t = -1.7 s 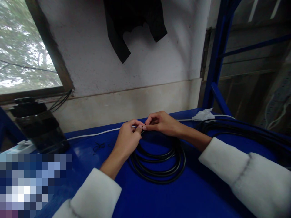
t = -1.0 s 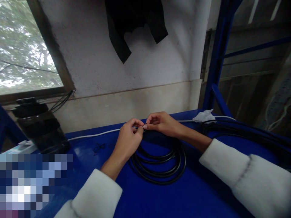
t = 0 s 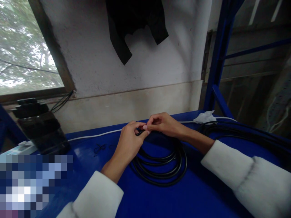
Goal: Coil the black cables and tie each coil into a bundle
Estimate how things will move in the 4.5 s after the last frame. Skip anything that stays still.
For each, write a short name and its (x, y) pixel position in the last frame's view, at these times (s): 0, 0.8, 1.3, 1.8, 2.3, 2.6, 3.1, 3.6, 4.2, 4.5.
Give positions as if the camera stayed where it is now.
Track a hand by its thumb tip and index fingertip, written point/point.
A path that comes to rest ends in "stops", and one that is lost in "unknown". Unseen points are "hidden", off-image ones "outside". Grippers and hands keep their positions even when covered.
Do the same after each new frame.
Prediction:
left hand: (149, 130)/(150, 128) (149, 129)/(150, 127) (147, 129)/(150, 126) (147, 127)/(150, 125) stops

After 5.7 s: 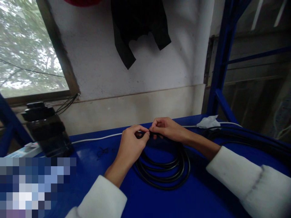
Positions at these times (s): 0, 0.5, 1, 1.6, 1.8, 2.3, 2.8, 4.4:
small black cable coil: (162, 161) (162, 160) (161, 160) (163, 144) (161, 144) (161, 147) (160, 147) (157, 147)
left hand: (148, 132)/(151, 133) (149, 132)/(150, 132) (147, 131)/(148, 130) (181, 167)/(168, 165) (178, 162)/(167, 165) (173, 158)/(164, 165) (172, 157)/(165, 161) (178, 162)/(169, 165)
right hand: (150, 130)/(152, 131) (149, 132)/(147, 134) (149, 135)/(148, 135) (155, 123)/(157, 126) (152, 126)/(154, 126) (153, 131)/(152, 130) (153, 129)/(150, 128) unknown

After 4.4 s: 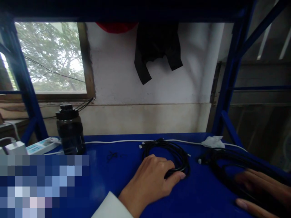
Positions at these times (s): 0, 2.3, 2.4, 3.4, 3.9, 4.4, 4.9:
small black cable coil: (165, 159) (167, 166) stops
long black cable: (243, 173) (189, 156) (185, 155) (170, 180) (169, 171) (165, 164) (177, 180)
left hand: (185, 176)/(175, 177) (158, 135)/(177, 147) (157, 135)/(169, 143) (155, 137)/(169, 148) (157, 139)/(151, 149) (152, 134)/(147, 143) (164, 148)/(160, 153)

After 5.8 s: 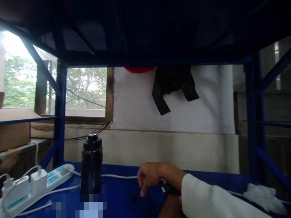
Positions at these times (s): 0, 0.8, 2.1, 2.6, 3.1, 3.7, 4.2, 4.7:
black twist tie: hidden (143, 179) (197, 194) (196, 196) (196, 195) (196, 196) (197, 199) (195, 199)
left hand: outside/(205, 217) outside (206, 202)/(201, 205) (200, 197)/(197, 197) (199, 197)/(198, 200) (199, 198)/(197, 206) (201, 204)/(199, 208) (199, 205)/(197, 200)
right hand: (146, 202)/(143, 190) (146, 184)/(147, 188) (200, 194)/(197, 192) (198, 199)/(194, 197) (199, 196)/(196, 196) (199, 198)/(195, 197) (199, 201)/(194, 200) (199, 206)/(195, 205)

